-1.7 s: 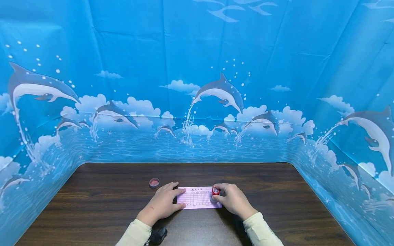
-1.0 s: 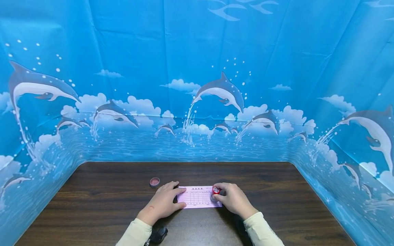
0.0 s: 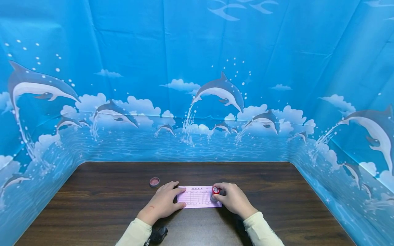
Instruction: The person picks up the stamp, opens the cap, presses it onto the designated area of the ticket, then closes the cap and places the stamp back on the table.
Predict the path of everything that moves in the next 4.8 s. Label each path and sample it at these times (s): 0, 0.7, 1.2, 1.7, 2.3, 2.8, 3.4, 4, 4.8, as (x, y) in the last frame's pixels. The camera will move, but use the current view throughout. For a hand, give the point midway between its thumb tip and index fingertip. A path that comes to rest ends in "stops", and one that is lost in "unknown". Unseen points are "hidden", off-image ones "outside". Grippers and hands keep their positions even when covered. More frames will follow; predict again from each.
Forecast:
red and gray stamp: (215, 192) (216, 192) (215, 192) (216, 192) (223, 181) (227, 179) stops
right hand: (208, 194) (208, 193) (208, 194) (208, 193) (216, 183) (224, 179) stops

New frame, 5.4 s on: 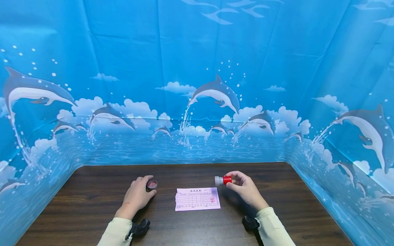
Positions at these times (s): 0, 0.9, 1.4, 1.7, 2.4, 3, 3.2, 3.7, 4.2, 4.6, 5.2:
red and gray stamp: (223, 180) (221, 182) (218, 182) (217, 183) (212, 184) (209, 184) (208, 184) (207, 183) (204, 184) (203, 184) (201, 185)
round gray stamp cap: (151, 184) (153, 186) (157, 185) (162, 181) (166, 181) (173, 183) (176, 183) (179, 185) (181, 184) (184, 184) (186, 185)
left hand: (149, 184) (149, 187) (154, 186) (159, 183) (164, 181) (172, 181) (175, 182) (177, 187) (180, 186) (183, 186) (183, 187)
right hand: (221, 181) (220, 182) (217, 183) (215, 184) (210, 184) (207, 184) (206, 184) (205, 184) (204, 185) (202, 185) (200, 186)

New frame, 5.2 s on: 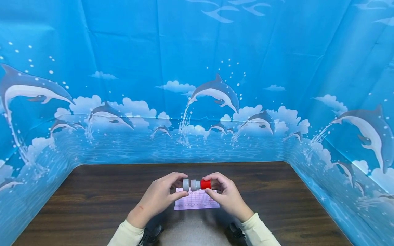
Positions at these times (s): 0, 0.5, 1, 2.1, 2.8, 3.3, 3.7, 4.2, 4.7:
right hand: (199, 186) (198, 186) (198, 186) (196, 189) (195, 191) stops

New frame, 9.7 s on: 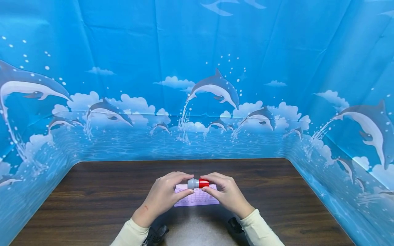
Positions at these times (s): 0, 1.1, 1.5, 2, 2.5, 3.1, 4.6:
red and gray stamp: (199, 183) (210, 177) (212, 177) (214, 177) (216, 176) (217, 176) (227, 173)
round gray stamp cap: (191, 184) (203, 177) (205, 176) (207, 176) (209, 176) (211, 176) (222, 177)
left hand: (189, 185) (177, 184) (175, 186) (175, 186) (174, 186) (175, 190) (175, 197)
right hand: (196, 185) (207, 179) (210, 178) (212, 178) (214, 177) (215, 176) (224, 173)

